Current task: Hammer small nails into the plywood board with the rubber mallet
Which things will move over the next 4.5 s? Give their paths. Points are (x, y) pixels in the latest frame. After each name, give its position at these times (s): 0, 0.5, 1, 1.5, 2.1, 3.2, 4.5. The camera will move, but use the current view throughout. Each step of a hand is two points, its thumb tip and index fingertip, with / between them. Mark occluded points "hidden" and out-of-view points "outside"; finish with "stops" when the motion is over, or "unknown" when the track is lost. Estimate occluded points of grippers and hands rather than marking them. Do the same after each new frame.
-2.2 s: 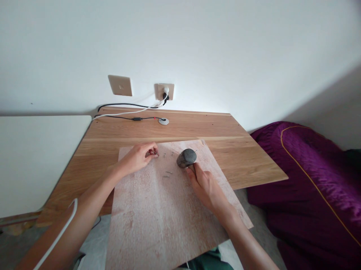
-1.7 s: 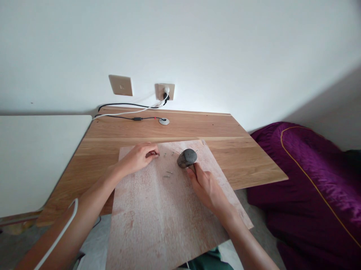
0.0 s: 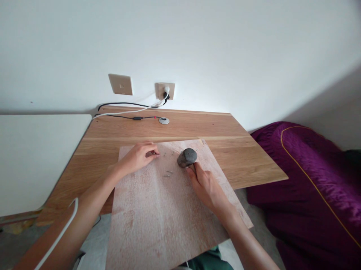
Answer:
rubber mallet: (190, 165) (190, 165) (190, 165) (190, 165) (190, 165) (170, 153) (168, 155)
right hand: (190, 169)/(188, 172) (190, 168)/(188, 172) (190, 169)/(188, 173) (190, 169)/(188, 172) (190, 169)/(189, 173) (170, 157)/(170, 162) (169, 160)/(169, 163)

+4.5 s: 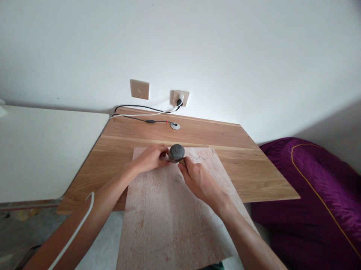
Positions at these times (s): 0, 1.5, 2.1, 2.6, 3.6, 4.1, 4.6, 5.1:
rubber mallet: (180, 160) (181, 159) (198, 172) stops
small metal nail: hidden hidden (178, 172) (181, 167) (161, 156) stops
left hand: (169, 161)/(170, 159) (171, 164)/(172, 154) (178, 173)/(177, 174) (180, 167)/(180, 170) (161, 156)/(158, 159) (163, 157)/(163, 152) (162, 154)/(165, 150) (161, 154)/(167, 151)
right hand: (181, 165)/(180, 168) (181, 164)/(179, 168) (198, 176)/(198, 182) stops

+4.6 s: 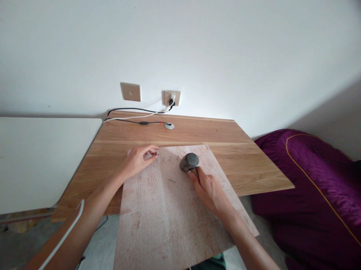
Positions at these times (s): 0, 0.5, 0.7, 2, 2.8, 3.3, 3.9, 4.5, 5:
small metal nail: (157, 154) (156, 156) (157, 156) (157, 161) (153, 147) (156, 151) (156, 152) (157, 153) (157, 157)
left hand: (155, 155)/(158, 151) (155, 155)/(160, 151) (155, 156)/(161, 152) (155, 160)/(157, 166) (156, 148)/(153, 142) (158, 151)/(155, 149) (158, 153)/(156, 149) (159, 154)/(157, 150) (157, 159)/(160, 154)

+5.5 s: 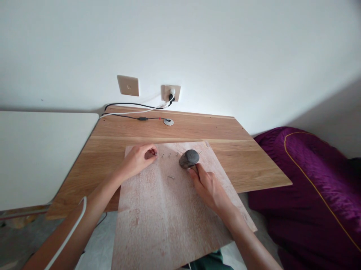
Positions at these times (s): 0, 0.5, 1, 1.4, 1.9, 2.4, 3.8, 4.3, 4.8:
rubber mallet: (193, 167) (193, 167) (193, 167) (193, 167) (193, 168) (172, 154) (170, 153) (165, 156) (182, 162)
right hand: (192, 170)/(192, 176) (192, 170)/(192, 176) (192, 170)/(192, 176) (192, 170)/(192, 176) (191, 171)/(192, 177) (171, 159)/(173, 165) (169, 158)/(169, 162) (165, 161)/(166, 165) (179, 166)/(181, 174)

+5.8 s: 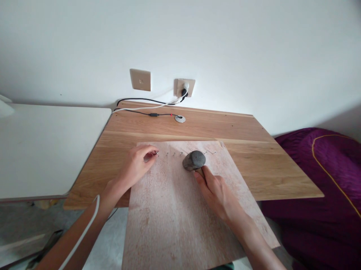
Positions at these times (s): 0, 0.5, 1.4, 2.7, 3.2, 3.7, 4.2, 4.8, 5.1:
rubber mallet: (199, 170) (199, 169) (184, 153) (173, 157) (179, 151) (175, 153) (180, 152) (174, 153) (175, 153)
left hand: (154, 154)/(159, 153) (156, 155)/(159, 156) (157, 155)/(157, 155) (156, 157)/(160, 155) (158, 156)/(159, 156) (161, 159)/(159, 150) (159, 156)/(160, 156) (162, 160)/(160, 144) (164, 162)/(161, 143)
right hand: (196, 173)/(197, 181) (197, 174)/(197, 180) (179, 159)/(181, 167) (168, 164)/(170, 169) (172, 158)/(173, 164) (169, 161)/(171, 165) (171, 158)/(173, 164) (167, 160)/(170, 166) (169, 160)/(170, 166)

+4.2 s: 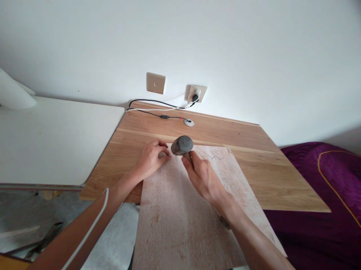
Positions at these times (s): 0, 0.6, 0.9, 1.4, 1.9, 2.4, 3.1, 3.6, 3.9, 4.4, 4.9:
rubber mallet: (187, 154) (181, 155) (181, 156) (220, 200) (205, 201) (294, 190) stops
plywood board: (197, 204) (197, 204) (197, 204) (197, 204) (197, 204) (197, 202) (234, 195) (274, 188) (279, 188) stops
left hand: (169, 156)/(169, 156) (171, 160)/(171, 145) (173, 163)/(172, 144) (175, 161)/(170, 145) (171, 154)/(169, 146) (164, 166)/(162, 158) (207, 173)/(202, 156) (252, 169)/(242, 154) (250, 162)/(244, 152) (210, 133)/(202, 141) (210, 132)/(204, 141)
right hand: (183, 159)/(185, 165) (179, 160)/(181, 167) (180, 161)/(181, 166) (224, 185)/(219, 187) (231, 228)/(219, 205) (223, 251)/(214, 232) (252, 244)/(249, 218) (297, 218)/(289, 207) (299, 217)/(293, 206) (330, 217)/(316, 217) (316, 213)/(309, 207)

